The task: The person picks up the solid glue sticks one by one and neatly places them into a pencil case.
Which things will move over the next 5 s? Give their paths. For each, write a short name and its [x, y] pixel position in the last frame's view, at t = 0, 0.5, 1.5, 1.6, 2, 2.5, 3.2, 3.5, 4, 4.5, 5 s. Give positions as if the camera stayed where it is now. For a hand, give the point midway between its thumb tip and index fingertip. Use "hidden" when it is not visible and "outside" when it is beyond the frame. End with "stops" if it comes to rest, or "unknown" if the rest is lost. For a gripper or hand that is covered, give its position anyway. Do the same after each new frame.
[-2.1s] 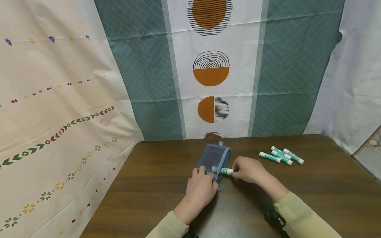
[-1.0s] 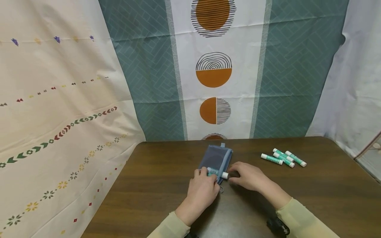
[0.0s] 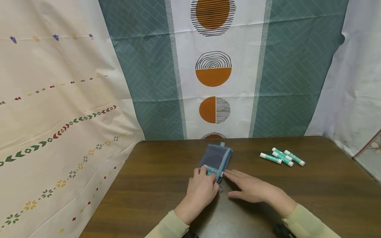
right hand: [223, 184] [221, 183] [246, 168] [248, 167] [258, 162] [268, 160] [273, 164] [274, 165] [278, 170] [278, 172] [278, 168]

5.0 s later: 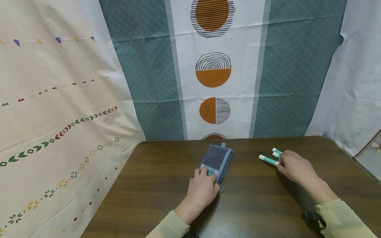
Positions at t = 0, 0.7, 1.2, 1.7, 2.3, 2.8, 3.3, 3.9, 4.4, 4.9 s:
green and white glue stick: [269, 160] [259, 159] [250, 162] [240, 166] [231, 168] [225, 169] [222, 168] [219, 168] [215, 167] [213, 167]
right hand: [279, 168] [266, 167] [258, 170] [248, 172] [238, 173] [233, 174] [228, 173] [226, 172] [222, 172] [220, 171]

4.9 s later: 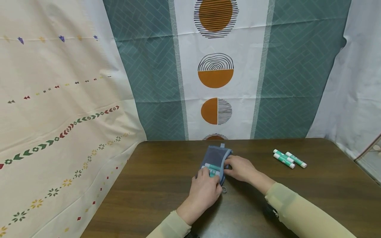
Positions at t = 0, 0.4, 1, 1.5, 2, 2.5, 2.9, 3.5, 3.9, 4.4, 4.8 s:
right hand: [222, 171] [221, 172] [231, 167] [245, 166] [263, 166] [281, 163] [287, 164] [291, 167] [293, 168] [294, 171] [295, 172]

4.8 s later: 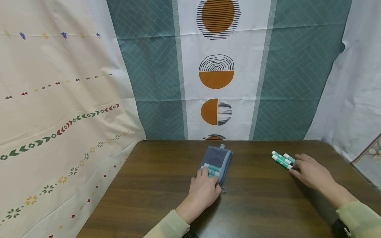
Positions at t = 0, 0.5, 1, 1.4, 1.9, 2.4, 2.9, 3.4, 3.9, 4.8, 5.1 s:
green and white glue stick: [282, 162] [282, 162] [282, 162] [282, 162] [279, 161] [269, 159] [259, 159] [250, 160] [241, 164] [225, 165] [222, 165]
right hand: [293, 173] [292, 172] [292, 171] [292, 169] [288, 167] [278, 165] [267, 164] [257, 165] [248, 166] [232, 167] [228, 168]

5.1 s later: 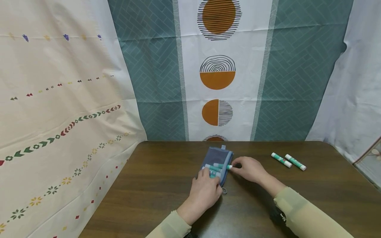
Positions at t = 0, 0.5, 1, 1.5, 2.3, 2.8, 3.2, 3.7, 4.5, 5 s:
green and white glue stick: [223, 166] [219, 165] [217, 165] stops
right hand: [230, 169] [225, 169] [224, 169] [224, 169] [223, 169] [225, 170] [230, 168] [242, 164] [262, 161] [273, 158]

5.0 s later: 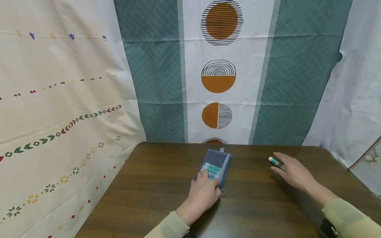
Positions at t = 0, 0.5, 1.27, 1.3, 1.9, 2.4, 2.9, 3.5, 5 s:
right hand: [271, 161] [281, 161] [295, 165] [296, 165] [299, 170] [302, 172] [301, 172] [303, 171] [303, 167]

